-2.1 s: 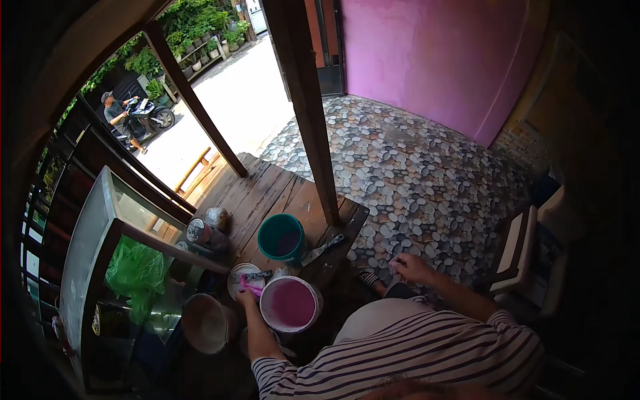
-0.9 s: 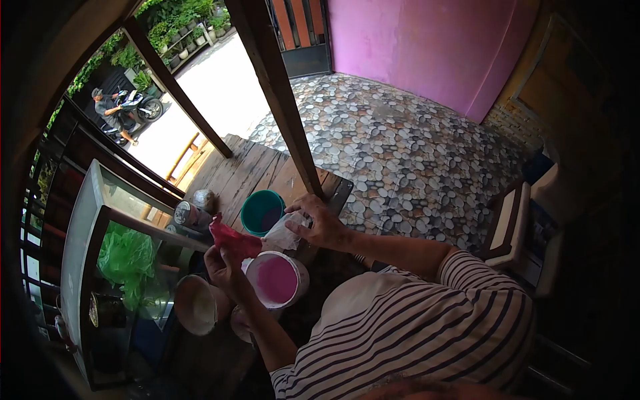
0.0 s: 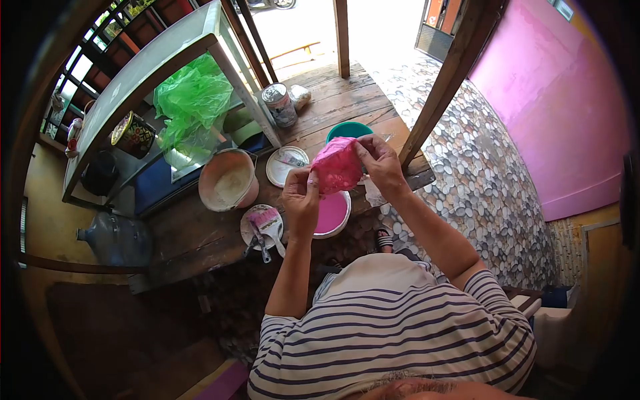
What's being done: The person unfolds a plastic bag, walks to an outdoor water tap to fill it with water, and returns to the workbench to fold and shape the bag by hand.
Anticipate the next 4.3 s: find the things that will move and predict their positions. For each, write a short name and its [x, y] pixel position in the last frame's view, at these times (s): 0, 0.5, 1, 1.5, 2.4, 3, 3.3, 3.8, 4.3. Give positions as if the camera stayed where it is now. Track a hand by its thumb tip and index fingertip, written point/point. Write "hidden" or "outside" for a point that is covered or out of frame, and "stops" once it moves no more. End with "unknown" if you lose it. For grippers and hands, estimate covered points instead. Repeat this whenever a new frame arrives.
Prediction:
pink-stained clear plastic bag: [338, 166] [330, 170] [325, 173] [327, 173] [322, 177] [320, 183] stops
left hand: [314, 173]/[315, 171] [311, 164]/[314, 160] [311, 169]/[312, 163] [315, 171]/[312, 164] [318, 177]/[309, 167] [304, 175]/[302, 172] [302, 174]/[302, 171] [308, 174]/[304, 169] [313, 181]/[309, 173]
right hand: [356, 145]/[352, 144] [346, 159]/[344, 154] [332, 169]/[332, 163] [334, 165]/[337, 159] [329, 174]/[330, 166] [329, 180]/[329, 171] [326, 178]/[324, 168] [325, 177]/[326, 173] [322, 178]/[322, 173]

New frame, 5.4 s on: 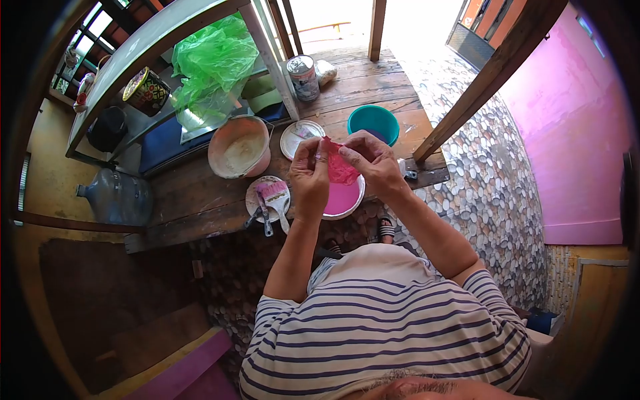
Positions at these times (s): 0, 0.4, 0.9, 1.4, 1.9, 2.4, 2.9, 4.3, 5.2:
pink-stained clear plastic bag: [340, 166] [337, 164] [340, 157] [334, 166] [335, 158] [341, 160] [337, 148] [337, 158] [329, 163]
left hand: [325, 145]/[327, 142] [315, 138]/[318, 136] [321, 133]/[329, 130] [319, 129]/[315, 125] [316, 125]/[312, 124] [325, 141]/[324, 139] [316, 141]/[315, 140] [314, 141]/[325, 145] [315, 149]/[319, 153]
right hand: [343, 153]/[344, 149] [349, 155]/[348, 151] [356, 150]/[349, 145] [338, 147]/[332, 142] [338, 136]/[333, 137] [340, 136]/[336, 136] [344, 130]/[338, 131] [338, 139]/[335, 140] [335, 164]/[341, 150]

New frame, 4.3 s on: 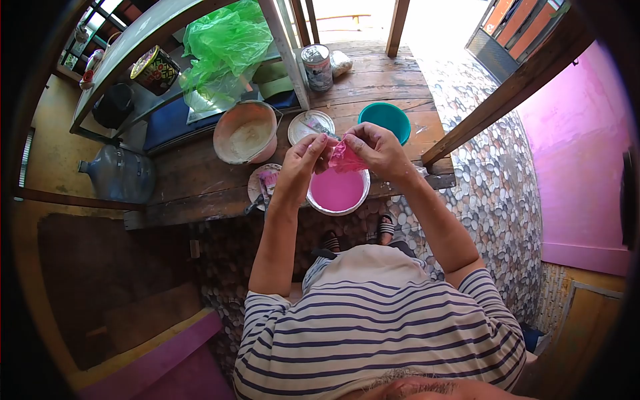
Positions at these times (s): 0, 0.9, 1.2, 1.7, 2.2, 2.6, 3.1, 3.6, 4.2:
pink-stained clear plastic bag: [345, 158] [336, 162] [335, 163] [341, 164] [347, 165] [353, 162] [349, 160] [344, 158] [378, 169]
left hand: [323, 138]/[333, 143] [322, 146]/[326, 150] [320, 146]/[322, 150] [329, 146]/[327, 152] [337, 155]/[337, 158] [332, 156]/[334, 160] [329, 152]/[330, 156] [326, 152]/[327, 154] [361, 163]/[363, 167]
right hand: [348, 138]/[344, 138] [342, 163]/[349, 150] [346, 163]/[355, 154] [354, 163]/[364, 156] [355, 168]/[362, 156] [404, 127]/[419, 122] [394, 131]/[394, 140] [392, 127]/[392, 138] [424, 155]/[423, 146]

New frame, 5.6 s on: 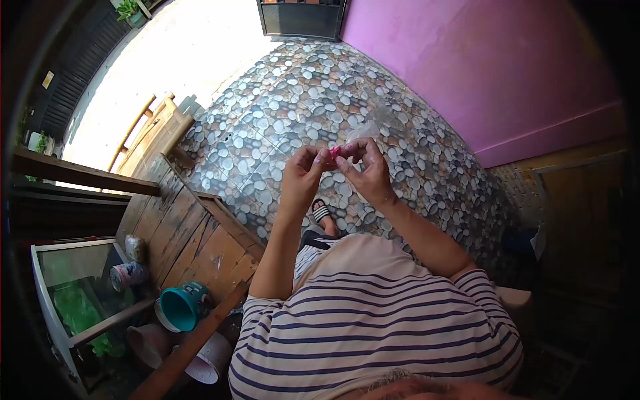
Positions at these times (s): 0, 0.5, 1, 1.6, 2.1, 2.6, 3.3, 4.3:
pink-stained clear plastic bag: [338, 151] [275, 59] outside outside outside outside outside outside
left hand: [325, 151]/[329, 152] [265, 54]/[270, 59] outside/[238, 2] outside outside outside outside outside
right hand: [339, 161]/[349, 150] [277, 65]/[284, 57] outside outside outside outside outside outside

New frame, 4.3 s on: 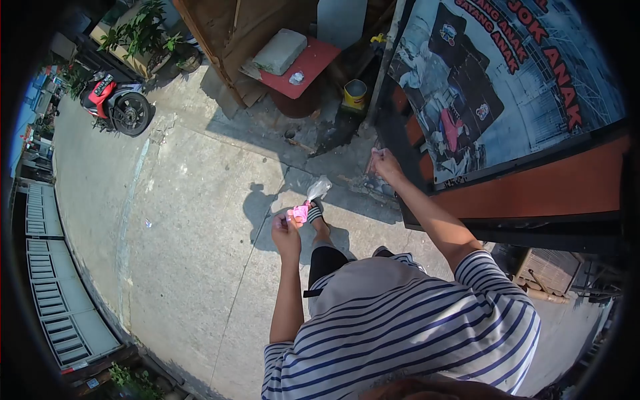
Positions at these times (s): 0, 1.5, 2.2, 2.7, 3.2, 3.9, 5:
pink-stained clear plastic bag: [303, 209] [315, 67] [337, 57] [345, 46] [353, 51] [362, 53] [365, 51]
left hand: [289, 213]/[292, 216] [305, 67]/[304, 70] [329, 54]/[328, 57] [343, 43]/[342, 45] [353, 44]/[352, 48] [367, 45]/[365, 49] [369, 42]/[368, 45]
right hand: [372, 149]/[375, 157] [378, 42]/[380, 50] [369, 51]/[368, 54] [365, 60]/[366, 60] [356, 52]/[358, 53] [367, 52]/[369, 54] [369, 52]/[370, 53]

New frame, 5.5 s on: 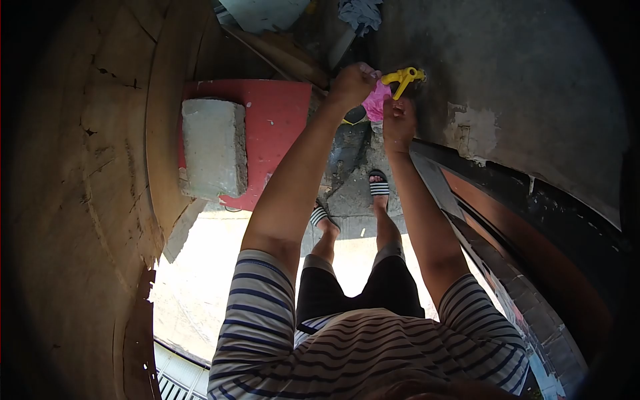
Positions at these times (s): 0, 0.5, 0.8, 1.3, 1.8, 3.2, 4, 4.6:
pink-stained clear plastic bag: [376, 101] [376, 101] [376, 100] [376, 100] [377, 100] [340, 123] [315, 107] [313, 111]
left hand: [378, 76]/[373, 79] [376, 74]/[373, 77] [375, 72]/[373, 77] [375, 74]/[372, 78] [377, 76]/[374, 79] [330, 98]/[325, 103] [300, 41]/[296, 64] [294, 56]/[296, 74]
right hand: [387, 99]/[390, 98] [385, 96]/[391, 100] [384, 96]/[390, 101] [385, 96]/[390, 100] [386, 97]/[392, 101] [353, 125]/[358, 121] [320, 123]/[313, 113] [311, 116]/[304, 113]

